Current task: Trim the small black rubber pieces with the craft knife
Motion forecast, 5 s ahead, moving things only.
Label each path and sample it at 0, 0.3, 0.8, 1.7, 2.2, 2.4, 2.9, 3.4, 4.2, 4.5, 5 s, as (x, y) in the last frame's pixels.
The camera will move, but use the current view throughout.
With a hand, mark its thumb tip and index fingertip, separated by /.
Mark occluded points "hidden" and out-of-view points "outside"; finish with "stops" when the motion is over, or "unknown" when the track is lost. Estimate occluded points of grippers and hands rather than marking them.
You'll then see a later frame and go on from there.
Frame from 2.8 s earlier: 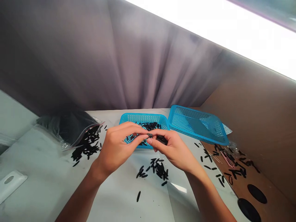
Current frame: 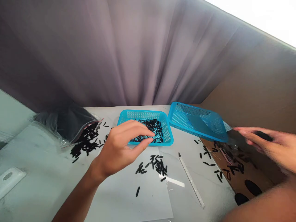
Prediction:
handful of black rubber pieces: (264, 136) (167, 138) (166, 141) (175, 142) (177, 142) (178, 143) (179, 144) (179, 146) (182, 151) (182, 149) (179, 148)
small black rubber piece: hidden hidden (156, 137) (153, 138) (152, 137) (153, 138) (154, 139) (153, 141) (154, 145) (155, 143) (154, 142)
left hand: (150, 137)/(153, 138) (164, 147)/(163, 140) (151, 137)/(151, 140) (149, 137)/(151, 135) (148, 137)/(150, 137) (149, 137)/(150, 137) (150, 140)/(152, 140) (147, 140)/(153, 144) (147, 143)/(152, 151) (147, 143)/(149, 152) (146, 142)/(151, 145)
right hand: (237, 129)/(234, 132) (154, 136)/(155, 147) (149, 138)/(147, 143) (153, 138)/(147, 138) (155, 136)/(151, 136) (156, 137)/(151, 138) (156, 136)/(150, 141) (156, 139)/(152, 147) (158, 142)/(155, 153) (158, 140)/(157, 153) (158, 139)/(149, 145)

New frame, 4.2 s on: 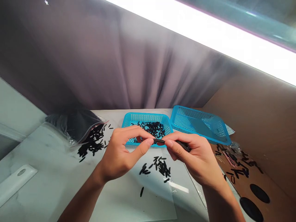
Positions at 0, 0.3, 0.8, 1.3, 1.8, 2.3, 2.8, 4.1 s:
handful of black rubber pieces: (184, 146) (184, 145) (181, 144) (182, 143) (180, 139) (166, 147) (170, 145) (183, 146)
left hand: (152, 139)/(157, 146) (152, 139)/(155, 147) (151, 139)/(156, 142) (151, 137)/(155, 140) (144, 127)/(150, 124) (166, 149)/(164, 148) (153, 140)/(156, 145) (151, 137)/(152, 140)
right hand: (162, 139)/(159, 149) (162, 137)/(161, 149) (162, 137)/(154, 142) (161, 135)/(152, 135) (161, 131)/(154, 132) (164, 151)/(156, 154) (155, 141)/(146, 140) (161, 139)/(155, 137)

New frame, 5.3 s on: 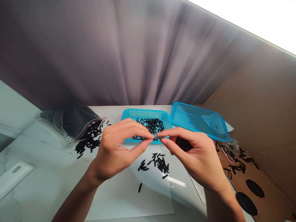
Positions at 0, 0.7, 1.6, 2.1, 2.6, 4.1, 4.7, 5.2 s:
handful of black rubber pieces: (184, 144) (179, 138) (172, 143) (176, 142) (179, 144) (181, 145) stops
small black rubber piece: (157, 139) (153, 128) hidden hidden hidden hidden hidden hidden
left hand: (151, 136)/(153, 140) (145, 126)/(149, 130) (151, 133)/(150, 138) (149, 129)/(150, 131) (154, 136)/(153, 134) (151, 136)/(156, 142) (152, 136)/(154, 133) (155, 136)/(154, 137)
right hand: (161, 137)/(155, 136) (158, 132)/(155, 132) (152, 138)/(147, 137) (157, 134)/(151, 137) (159, 134)/(156, 142) (159, 136)/(154, 139) (162, 135)/(156, 136) (162, 136)/(155, 136)

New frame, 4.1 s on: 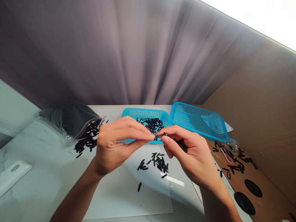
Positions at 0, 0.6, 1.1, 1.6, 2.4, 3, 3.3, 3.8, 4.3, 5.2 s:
handful of black rubber pieces: (181, 145) (182, 144) (182, 146) (180, 140) (183, 142) (184, 143) (184, 143) (185, 144) (185, 144) (180, 137)
left hand: (151, 136)/(156, 141) (153, 136)/(154, 132) (155, 136)/(154, 137) (144, 122)/(148, 122) (151, 131)/(153, 133) (153, 133)/(153, 133) (153, 134)/(153, 134) (154, 134)/(153, 134) (155, 134)/(156, 136) (141, 120)/(142, 127)
right hand: (159, 136)/(154, 139) (162, 134)/(156, 136) (162, 136)/(155, 136) (159, 130)/(154, 132) (161, 132)/(157, 133) (161, 134)/(157, 135) (162, 133)/(156, 134) (162, 135)/(157, 131) (162, 134)/(157, 133) (161, 126)/(155, 132)

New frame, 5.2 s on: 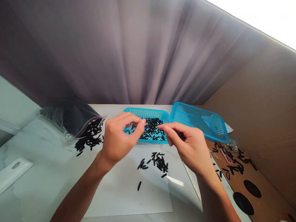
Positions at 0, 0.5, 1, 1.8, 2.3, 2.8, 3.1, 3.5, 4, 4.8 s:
handful of black rubber pieces: (181, 137) (168, 141) (174, 140) (182, 142) (183, 142) (184, 144) stops
small black rubber piece: hidden hidden (154, 129) (157, 131) (157, 132) (158, 134) stops
left hand: (142, 119)/(143, 126) (157, 136)/(157, 134) (151, 128)/(150, 128) (153, 132)/(154, 131) (152, 131)/(152, 124) (154, 133)/(153, 126) (153, 133)/(155, 127) (153, 134)/(154, 130) (153, 132)/(154, 128) (151, 130)/(154, 129)
right hand: (162, 126)/(156, 131) (154, 137)/(152, 127) (155, 134)/(155, 129) (162, 132)/(160, 132) (161, 133)/(161, 133) (161, 135)/(161, 133) (162, 135)/(162, 135) (162, 135)/(162, 134) (162, 136)/(160, 137) (162, 134)/(159, 135)

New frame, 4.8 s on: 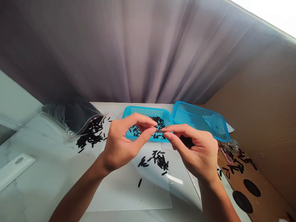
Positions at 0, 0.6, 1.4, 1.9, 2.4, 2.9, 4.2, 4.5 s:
white-handled craft knife: (190, 174) (190, 174) (190, 174) (190, 174) (190, 174) (185, 172) (177, 199) (187, 201)
handful of black rubber pieces: (186, 142) (185, 141) (183, 140) (184, 136) (165, 167) hidden hidden hidden
small black rubber piece: (160, 131) (161, 129) (162, 130) (160, 128) (153, 125) (161, 134) (171, 137) (174, 139)
left hand: (153, 128)/(156, 126) (153, 127)/(157, 125) (158, 130)/(159, 130) (155, 128)/(156, 129) (150, 125)/(151, 127) (158, 132)/(159, 134) (169, 141)/(171, 144) (169, 144)/(171, 146)
right hand: (164, 131)/(161, 133) (165, 129)/(163, 135) (164, 128)/(161, 135) (164, 124)/(161, 130) (158, 149)/(159, 165) (179, 161)/(186, 162) (172, 153)/(167, 173) (176, 156)/(172, 178)

